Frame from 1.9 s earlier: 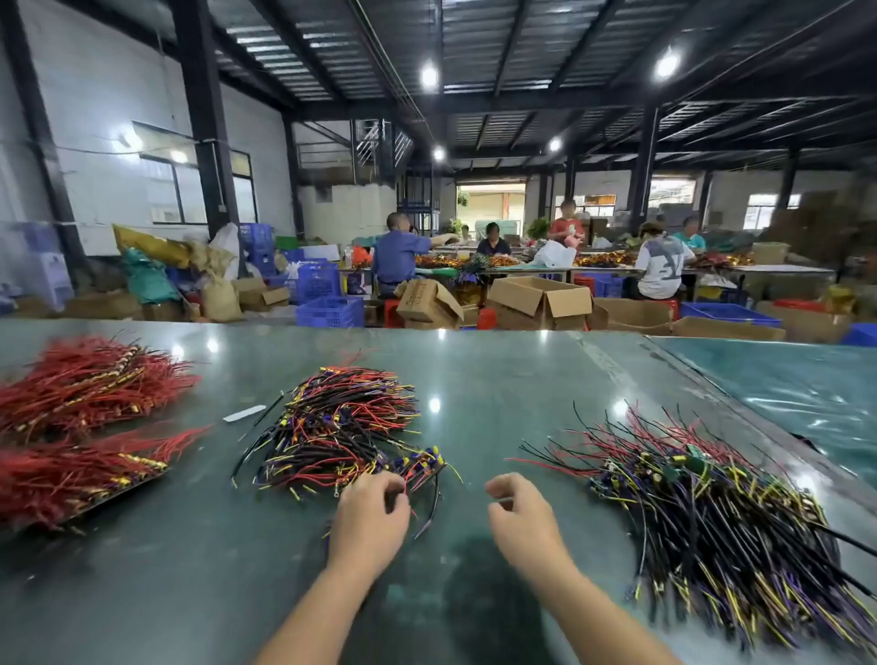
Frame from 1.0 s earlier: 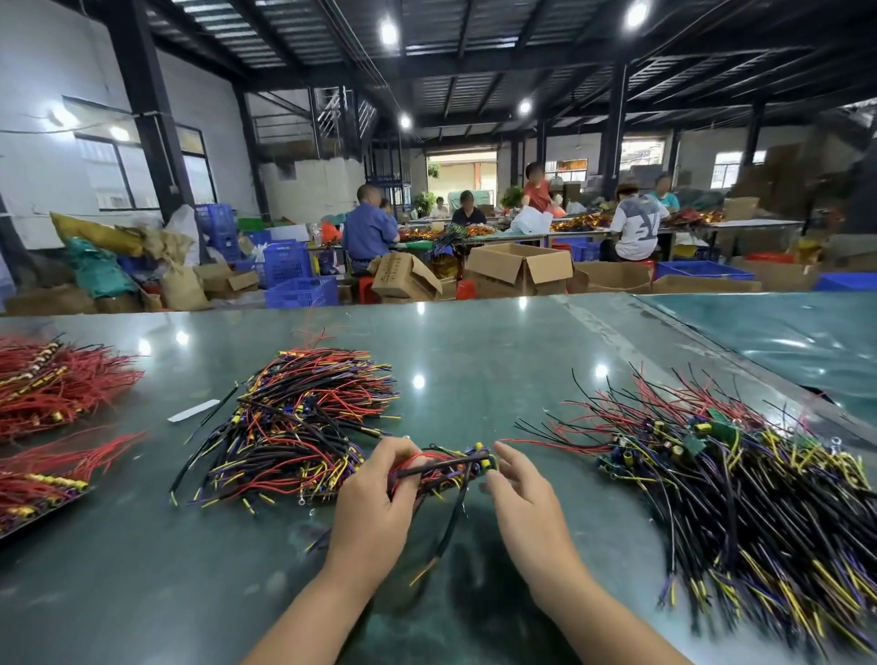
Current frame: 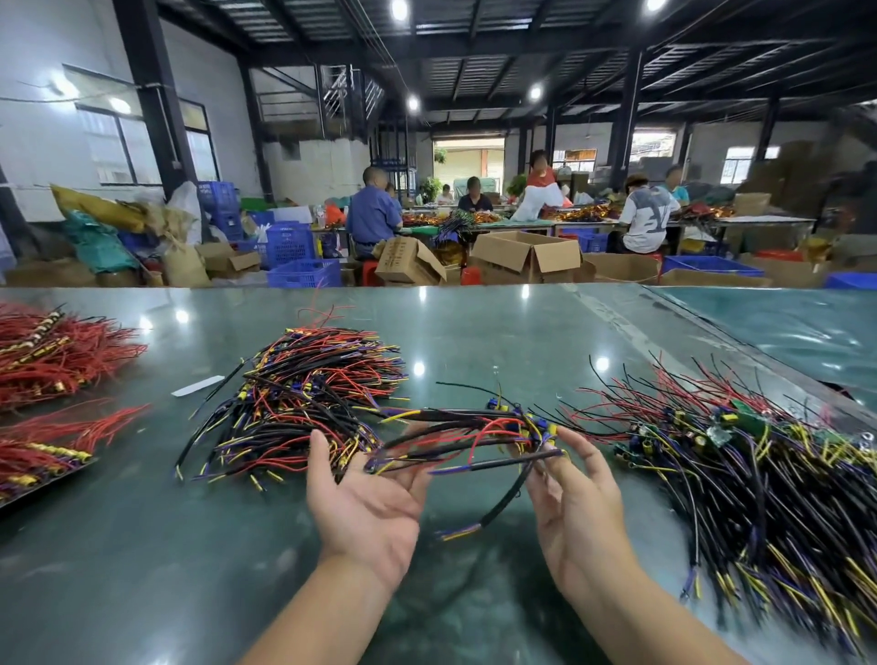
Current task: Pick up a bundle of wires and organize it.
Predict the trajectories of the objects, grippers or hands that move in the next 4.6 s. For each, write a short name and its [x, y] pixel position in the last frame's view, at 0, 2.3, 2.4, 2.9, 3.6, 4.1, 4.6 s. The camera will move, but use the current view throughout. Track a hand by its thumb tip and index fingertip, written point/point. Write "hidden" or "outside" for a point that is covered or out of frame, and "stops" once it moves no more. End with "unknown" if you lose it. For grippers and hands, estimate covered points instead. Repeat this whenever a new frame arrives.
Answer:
green circuit board panel with bundle of wires: [486, 432] [444, 467] [443, 468] [445, 471] [440, 468] [441, 464] [330, 442]
left hand: [326, 423]/[391, 414] [461, 484]/[465, 450] [453, 486]/[458, 456] [470, 487]/[471, 455] [465, 482]/[471, 453] [462, 477]/[468, 448] [375, 407]/[386, 408]
right hand: [539, 446]/[557, 429] [500, 471]/[488, 454] [500, 471]/[488, 455] [505, 474]/[490, 462] [500, 477]/[489, 464] [501, 471]/[488, 458] [534, 439]/[525, 428]

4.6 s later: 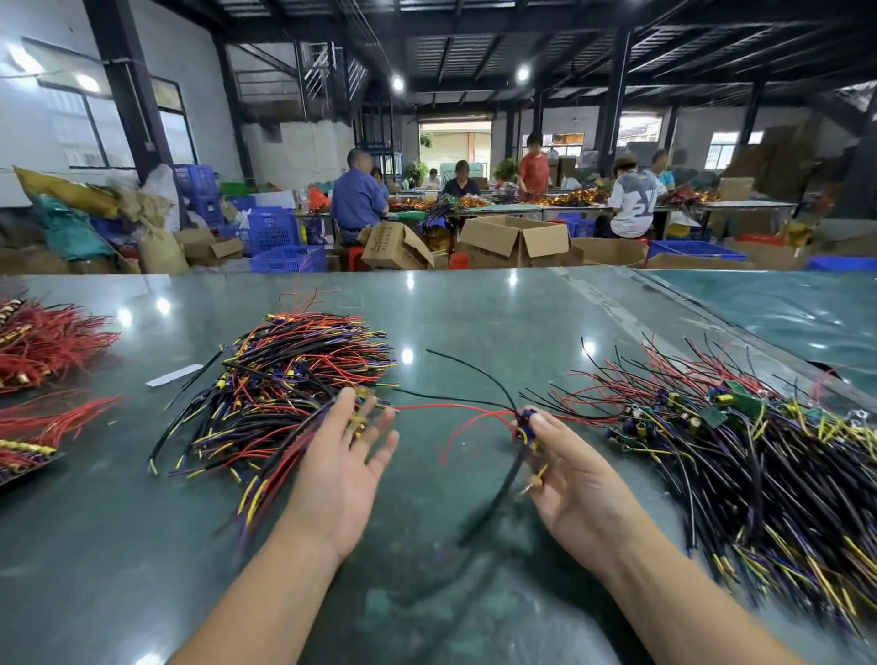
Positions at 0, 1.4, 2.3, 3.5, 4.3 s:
green circuit board panel with bundle of wires: [312, 432] [288, 457] stops
small circuit board with black cable and thin wires: [526, 425] [503, 427] [466, 465] [526, 422] [507, 449]
small circuit board with black cable and thin wires: hidden hidden [457, 462] [382, 436] [349, 442]
left hand: [360, 394]/[371, 395] [396, 429]/[388, 462] [468, 471]/[466, 472] [397, 427]/[392, 424] [360, 422]/[378, 396]
right hand: [527, 425]/[517, 413] [511, 435]/[502, 427] [465, 463]/[465, 457] [524, 420]/[519, 423] [504, 435]/[492, 437]

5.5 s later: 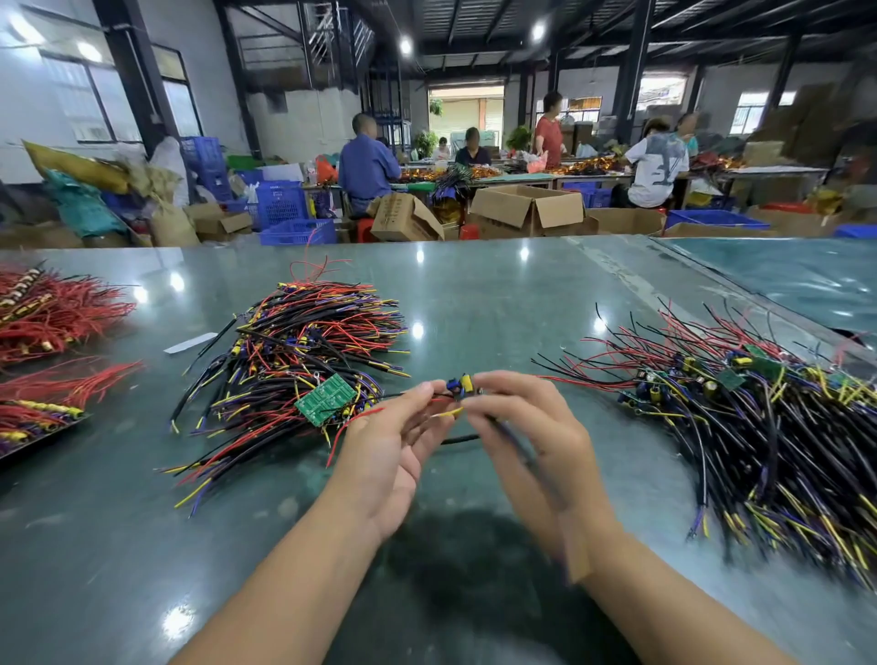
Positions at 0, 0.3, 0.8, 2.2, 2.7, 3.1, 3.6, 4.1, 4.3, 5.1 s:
small circuit board with black cable and thin wires: [460, 387] [491, 386] [501, 399] [515, 396] [510, 392] [462, 408] [459, 417] [452, 429] [444, 427] [422, 420]
left hand: [432, 388]/[450, 385] [457, 398]/[486, 393] [418, 370]/[459, 385] [381, 376]/[416, 389] [408, 384]/[398, 350] [455, 406]/[466, 399] [459, 409]/[474, 402] [490, 428]/[495, 419] [477, 433]/[481, 419] [448, 420]/[457, 416]
right hand: [478, 408]/[465, 402] [527, 386]/[495, 377] [509, 409]/[508, 400] [538, 404]/[523, 386] [526, 408]/[515, 381] [483, 418]/[472, 394] [486, 426]/[485, 413] [496, 414]/[500, 417] [491, 417]/[494, 413] [546, 380]/[523, 382]

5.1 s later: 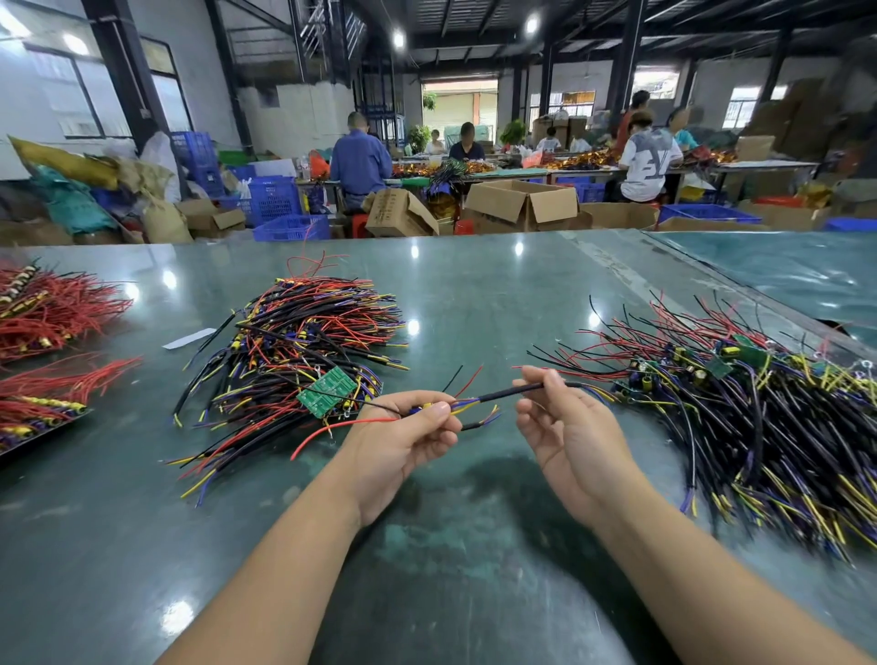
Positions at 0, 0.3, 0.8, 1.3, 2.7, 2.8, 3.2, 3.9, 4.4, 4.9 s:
small circuit board with black cable and thin wires: [422, 410] [424, 413] [412, 414] [425, 415] [741, 354] hidden hidden hidden hidden hidden
small circuit board with black cable and thin wires: hidden hidden hidden hidden [380, 410] [380, 410] [377, 410] [452, 404] [466, 412] [476, 418]
left hand: [448, 410]/[457, 406] [447, 412]/[456, 409] [438, 416]/[449, 415] [447, 416]/[456, 413] [317, 355]/[357, 358] [317, 355]/[350, 355] [362, 418]/[381, 385] [462, 417]/[460, 395] [458, 411]/[453, 407] [464, 392]/[484, 402]
right hand: [543, 371]/[520, 373] [585, 364]/[551, 369] [582, 360]/[570, 402] [582, 356]/[582, 383] [734, 379]/[732, 376] [729, 374]/[728, 361] [503, 429]/[478, 423] [449, 431]/[449, 436] [493, 411]/[476, 408] [474, 420]/[464, 402]

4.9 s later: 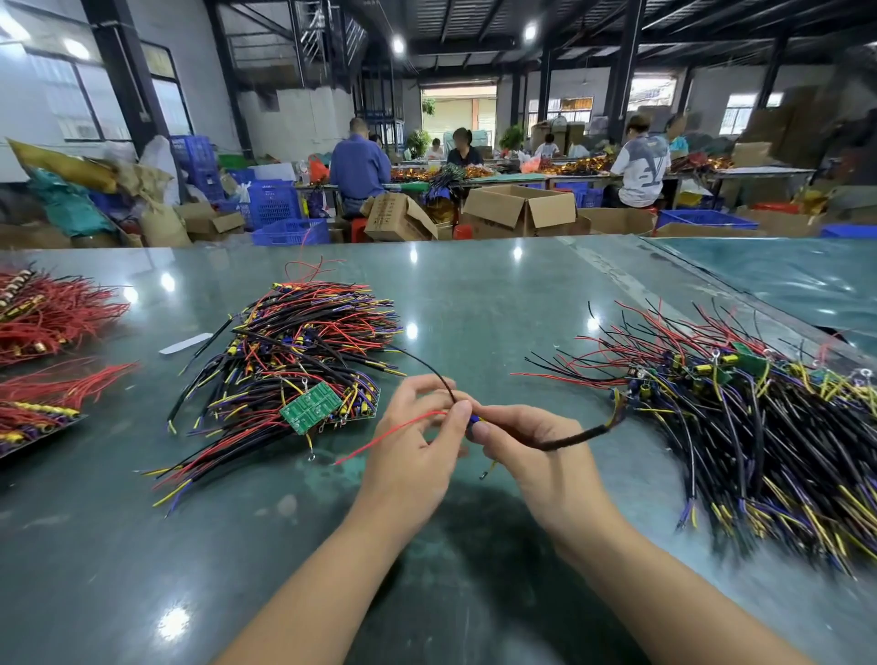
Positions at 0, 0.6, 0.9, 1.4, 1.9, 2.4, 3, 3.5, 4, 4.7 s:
small circuit board with black cable and thin wires: [473, 426] [461, 420] [486, 421] [512, 427] [506, 399] [458, 415] [443, 421] [446, 418] [422, 406] [446, 422]
left hand: [461, 400]/[481, 410] [411, 375]/[410, 383] [386, 365]/[388, 380] [400, 385]/[400, 400] [369, 351]/[406, 357] [450, 400]/[466, 400] [493, 432]/[466, 417] [481, 434]/[469, 419] [446, 411]/[441, 405] [477, 433]/[470, 423]
right hand: [471, 428]/[461, 410] [468, 428]/[463, 419] [494, 429]/[489, 422] [516, 434]/[514, 426] [510, 406]/[507, 400] [494, 412]/[494, 416] [506, 402]/[505, 404] [511, 397]/[516, 399] [559, 376]/[545, 378] [616, 399]/[583, 394]

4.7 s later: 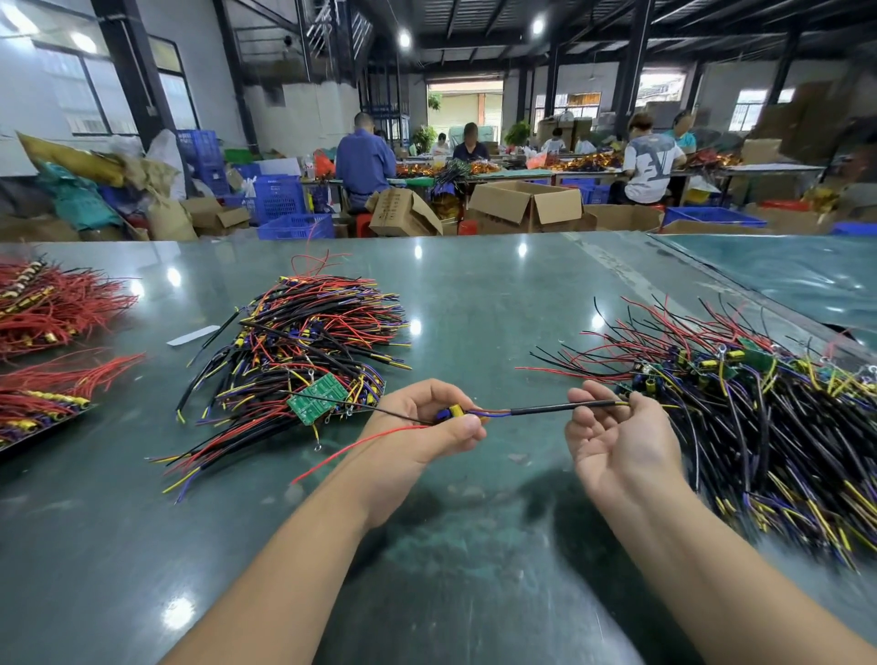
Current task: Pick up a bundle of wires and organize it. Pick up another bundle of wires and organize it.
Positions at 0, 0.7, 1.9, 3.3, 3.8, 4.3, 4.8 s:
green circuit board panel with bundle of wires: [297, 410] [297, 410] [297, 410] [411, 352] [508, 406] [495, 383] [512, 400]
small circuit board with black cable and thin wires: [451, 414] [450, 407] [775, 243] hidden hidden hidden hidden
left hand: [482, 425]/[475, 414] [475, 418]/[475, 403] [413, 364]/[436, 366] [433, 367]/[401, 335] [489, 395]/[461, 386] [469, 408]/[473, 395] [475, 409]/[486, 405]
right hand: [621, 393]/[588, 388] [603, 392]/[589, 384] [839, 326]/[836, 311] [484, 409]/[463, 417] [522, 381]/[506, 414] [510, 413]/[493, 382] [501, 409]/[497, 401]

